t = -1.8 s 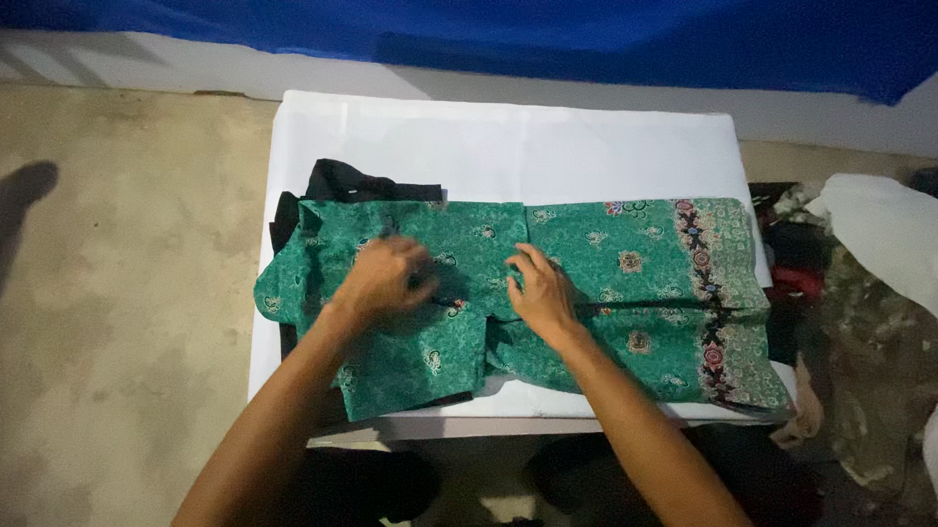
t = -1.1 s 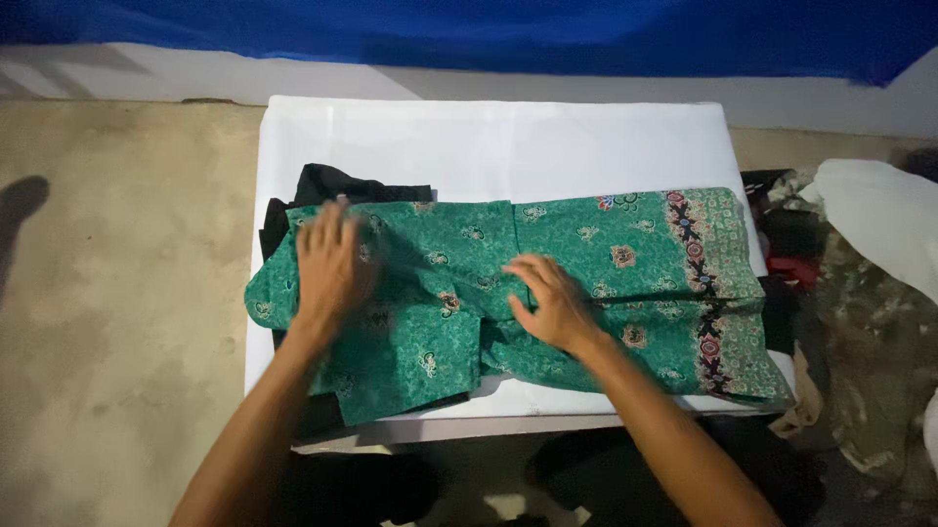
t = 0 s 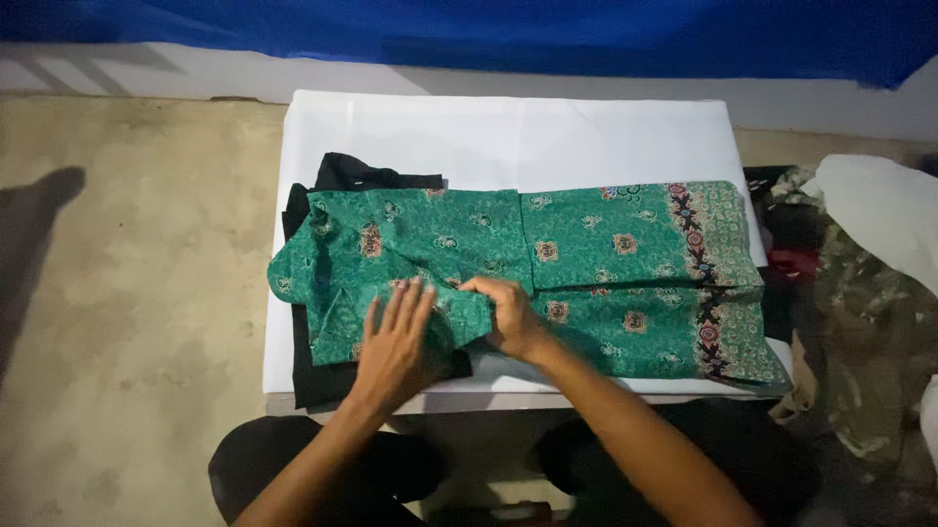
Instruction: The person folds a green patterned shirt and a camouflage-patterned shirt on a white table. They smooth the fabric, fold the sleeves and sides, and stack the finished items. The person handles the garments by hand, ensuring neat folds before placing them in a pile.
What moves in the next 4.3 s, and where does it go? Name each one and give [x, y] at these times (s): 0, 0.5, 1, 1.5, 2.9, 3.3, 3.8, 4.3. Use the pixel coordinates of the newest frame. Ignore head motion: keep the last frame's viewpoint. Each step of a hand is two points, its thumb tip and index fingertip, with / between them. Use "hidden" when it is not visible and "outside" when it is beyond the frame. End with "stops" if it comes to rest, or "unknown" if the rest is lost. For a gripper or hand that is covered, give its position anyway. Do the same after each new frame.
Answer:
green patterned shirt: [517, 281] [516, 276] [512, 267] [512, 272] [508, 263] stops
left hand: [446, 357]/[426, 287] [367, 254]/[365, 256] [405, 311]/[381, 266] [390, 375]/[413, 322] [352, 298]/[310, 274] [350, 302]/[321, 280] [336, 285]/[304, 264] [329, 285]/[302, 265]
right hand: [454, 322]/[462, 303] [512, 339]/[501, 301] [701, 362]/[691, 329] [723, 374]/[714, 348] [717, 296]/[770, 297] [712, 323]/[727, 304] [762, 322]/[755, 314] [756, 298]/[749, 299]

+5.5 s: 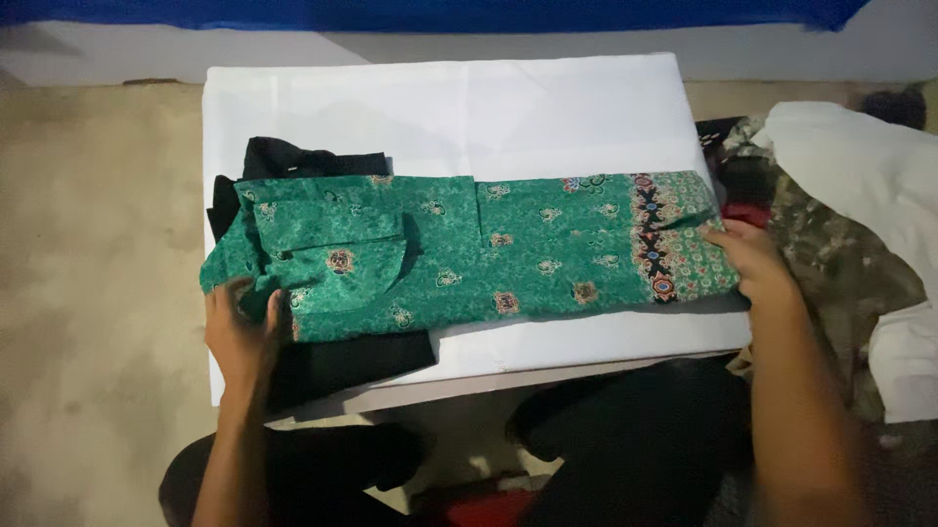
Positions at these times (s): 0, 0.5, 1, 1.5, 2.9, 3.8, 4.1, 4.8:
green patterned shirt: [466, 252] [467, 251] [471, 254] [466, 254] [442, 252] [446, 259] [463, 262] [469, 259]
left hand: [278, 293]/[247, 279] [282, 293]/[255, 280] [270, 288]/[252, 282] [265, 274]/[244, 259] [270, 294]/[254, 275] [273, 298]/[251, 277] [281, 331]/[270, 322] [274, 334]/[277, 331]
right hand: [702, 229]/[700, 227] [692, 218]/[697, 215] [705, 222]/[709, 214] [686, 210]/[709, 203] [293, 258]/[278, 225] [447, 282]/[439, 283] [455, 299]/[441, 296] [442, 232]/[447, 223]

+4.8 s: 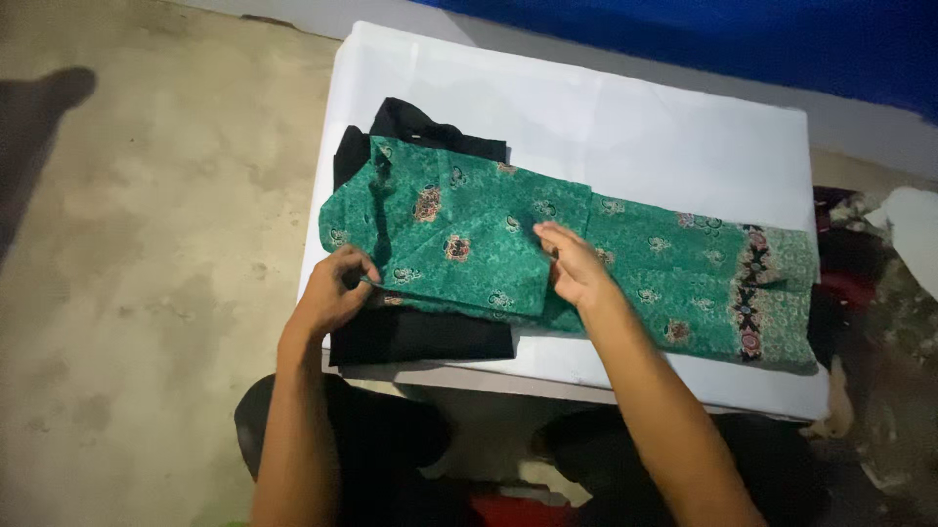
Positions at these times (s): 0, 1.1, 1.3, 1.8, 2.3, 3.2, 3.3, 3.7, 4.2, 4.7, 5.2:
green patterned shirt: [566, 261] [567, 261] [571, 263] [569, 260] [562, 260] [561, 258] [556, 257] [566, 257] [507, 243] [473, 233] [458, 231]
left hand: [369, 283]/[372, 281] [398, 263]/[384, 219] [362, 230]/[342, 201] [379, 220]/[370, 186] [533, 255]/[533, 208] [613, 249]/[610, 209] [614, 248]/[609, 209] [618, 237]/[608, 206] [527, 217]/[551, 187] [410, 193]/[449, 170] [361, 190]/[382, 187]
right hand: [539, 228]/[542, 221] [489, 298]/[506, 238] [492, 302]/[508, 242] [492, 310]/[504, 245] [611, 271]/[649, 227] [768, 263]/[800, 264] [765, 266]/[792, 270] [811, 240]/[812, 232] [594, 204]/[612, 173] [441, 182]/[464, 158] [386, 211]/[371, 183]

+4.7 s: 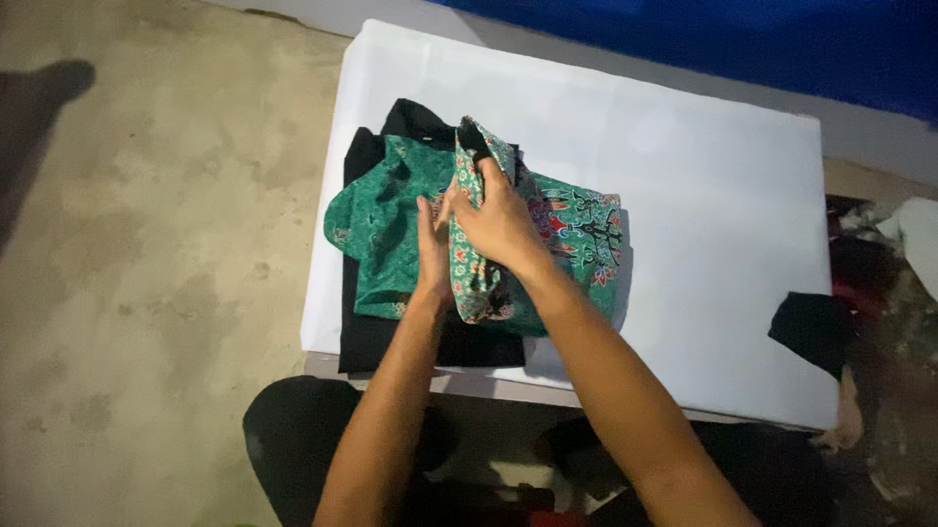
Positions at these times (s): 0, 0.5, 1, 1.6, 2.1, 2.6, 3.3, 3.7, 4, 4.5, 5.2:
green patterned shirt: [484, 242] [466, 239] [478, 250] [475, 254] [639, 219] [584, 256] [546, 294] [536, 293] [541, 298] [546, 305] [551, 301]
left hand: [420, 199]/[460, 176] [369, 194]/[390, 191] [397, 205]/[391, 176] [465, 258]/[443, 236] [517, 253]/[503, 226] [542, 259]/[567, 238] [517, 237]/[516, 209] [522, 227]/[510, 208] [526, 214]/[519, 198] [542, 208]/[521, 170] [548, 179]/[567, 150]
right hand: [453, 189]/[476, 164] [395, 218]/[380, 188] [436, 232]/[435, 194] [581, 243]/[592, 257] [743, 173]/[760, 150] [500, 302]/[503, 274] [483, 399]/[488, 362] [614, 269]/[618, 280] [616, 270]/[617, 250] [631, 240]/[638, 233] [635, 228]/[651, 216]

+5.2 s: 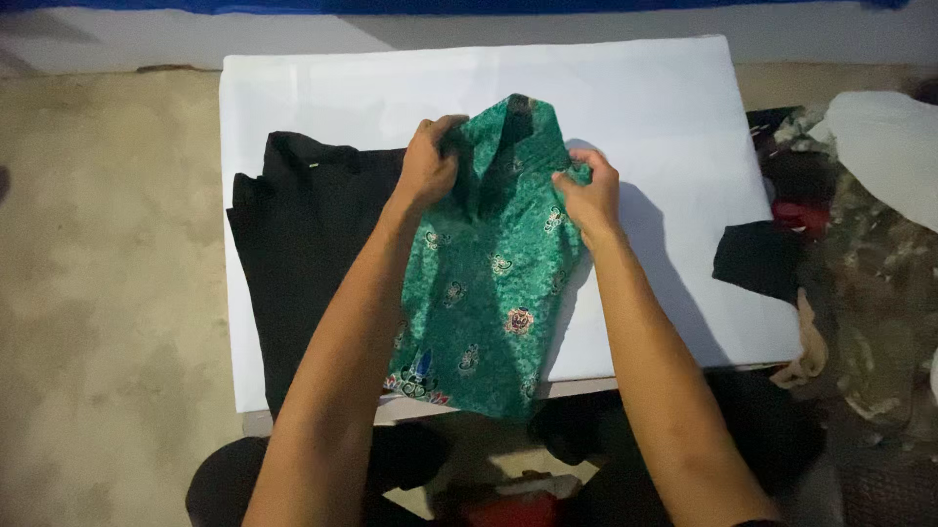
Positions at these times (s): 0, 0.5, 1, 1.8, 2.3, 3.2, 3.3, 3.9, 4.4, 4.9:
green patterned shirt: [484, 271] [487, 273] [487, 277] [470, 276] [350, 257] [335, 255] stops
camouflage shirt: [865, 278] [865, 278] [865, 278] [865, 278] [865, 278] [865, 278] [865, 278] [865, 278] [910, 312] [925, 303]
left hand: [453, 149]/[463, 115] [474, 148]/[455, 120] [469, 185]/[454, 149] [438, 227]/[428, 194] [280, 244]/[250, 186] [340, 249]/[311, 213] [365, 246]/[343, 215] [695, 255]/[690, 241] [789, 307]/[792, 280] [742, 222]/[740, 219]
right hand: [553, 176]/[566, 160] [553, 168]/[573, 158] [532, 199]/[545, 175] [514, 243]/[512, 233] [410, 214]/[408, 191] [374, 262]/[378, 214] [392, 251]/[399, 200] [699, 260]/[721, 240] [840, 298]/[877, 296] [737, 259]/[747, 256]

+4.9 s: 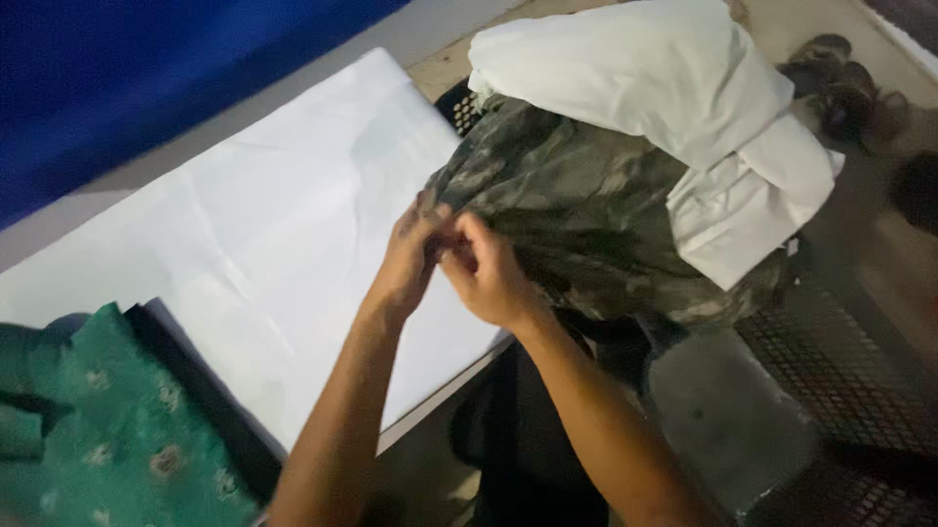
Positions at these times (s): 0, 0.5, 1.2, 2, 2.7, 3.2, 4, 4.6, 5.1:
camouflage shirt: [579, 205] [326, 302] [309, 377] [144, 355] [339, 316] [275, 302] [281, 301] [276, 277] [258, 295]
left hand: [440, 212]/[446, 206] [161, 301]/[139, 263] [200, 412]/[185, 377] outside [269, 384]/[223, 389] [25, 389]/[41, 375] [53, 369]/[9, 346] [249, 376]/[223, 384] [172, 447]/[179, 436]
right hand: [438, 253]/[448, 243] [393, 270]/[395, 241] [267, 358]/[232, 344] [272, 215]/[270, 211] [419, 198]/[429, 190] [435, 132]/[441, 127] [396, 265]/[407, 251] [402, 249]/[407, 233] [398, 207]/[409, 193]

